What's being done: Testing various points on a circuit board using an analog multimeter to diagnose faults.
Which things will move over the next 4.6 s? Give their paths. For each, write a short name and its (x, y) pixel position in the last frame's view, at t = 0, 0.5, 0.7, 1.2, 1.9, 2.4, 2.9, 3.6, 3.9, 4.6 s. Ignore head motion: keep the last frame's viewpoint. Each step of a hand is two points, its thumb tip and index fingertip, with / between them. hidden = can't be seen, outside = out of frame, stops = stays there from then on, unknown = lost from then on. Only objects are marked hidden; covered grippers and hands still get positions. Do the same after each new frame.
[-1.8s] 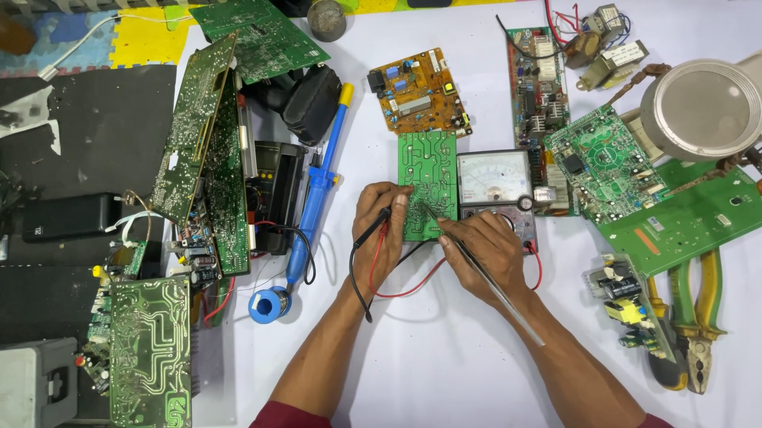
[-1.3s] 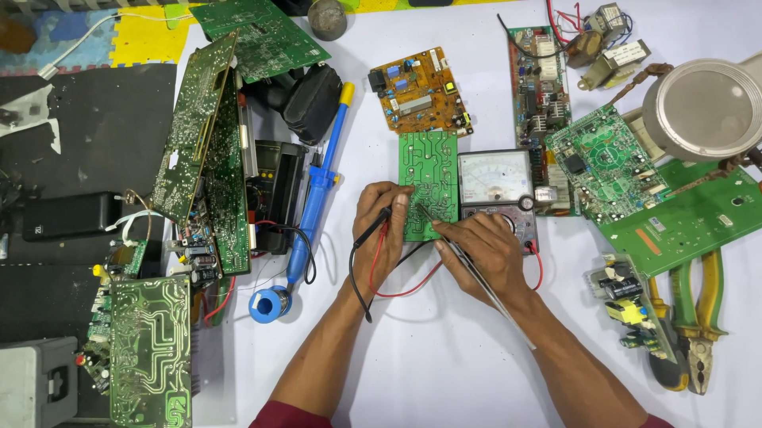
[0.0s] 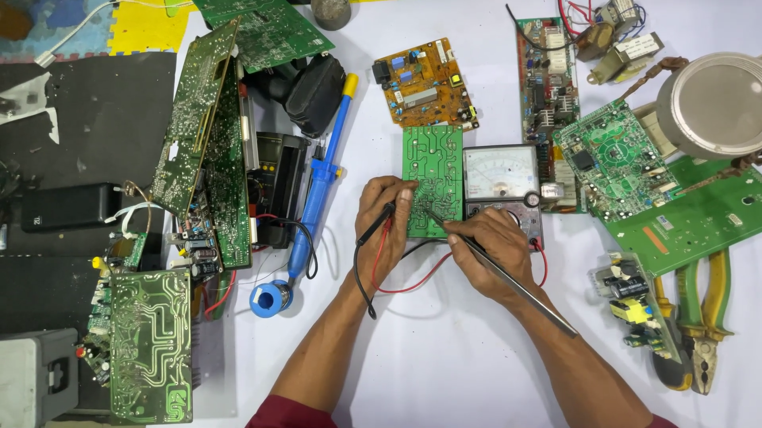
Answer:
right hand: (450, 233)/(445, 230) (443, 235)/(436, 228) (443, 236)/(436, 227) (453, 232)/(447, 228) (461, 226)/(458, 226) (463, 227)/(457, 226) (460, 230)/(456, 230) (457, 230)/(452, 226) (465, 228)/(461, 229) (466, 228)/(461, 227)

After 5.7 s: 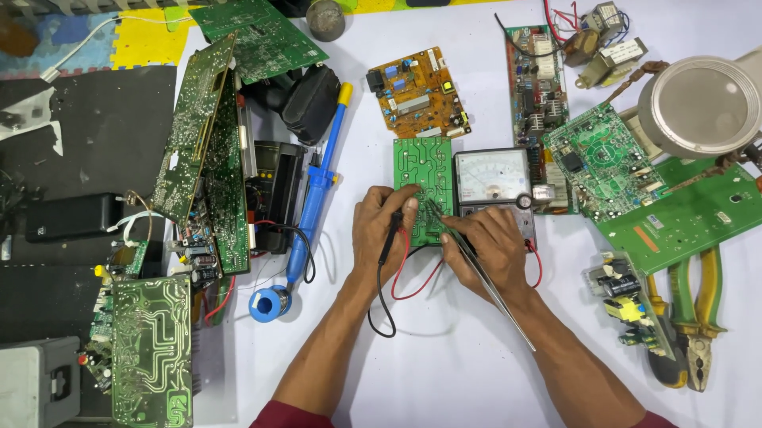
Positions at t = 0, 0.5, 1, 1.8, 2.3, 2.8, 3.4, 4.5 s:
long metal tweezers: (483, 279) (491, 281) (493, 285) (504, 282) (503, 285) (514, 284) (514, 289) (506, 286)
right hand: (444, 231)/(443, 224) (450, 233)/(448, 232) (451, 238)/(449, 238) (458, 234)/(456, 236) (457, 239)/(455, 240) (461, 241)/(456, 244) (461, 242)/(456, 247) (461, 236)/(456, 238)

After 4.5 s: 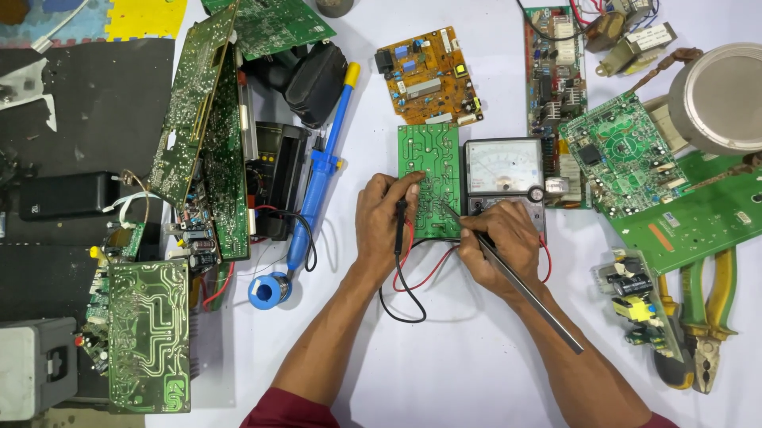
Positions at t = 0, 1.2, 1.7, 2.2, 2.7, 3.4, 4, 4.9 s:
long metal tweezers: (513, 279) (501, 273) (504, 271) (485, 269) (495, 274) (488, 271) stops
right hand: (468, 226)/(463, 228) (454, 226)/(451, 227) (455, 224)/(454, 223) (449, 219)/(449, 214) (452, 221)/(450, 222) (453, 217)/(451, 216) (441, 224)/(441, 216) (447, 220)/(445, 215)

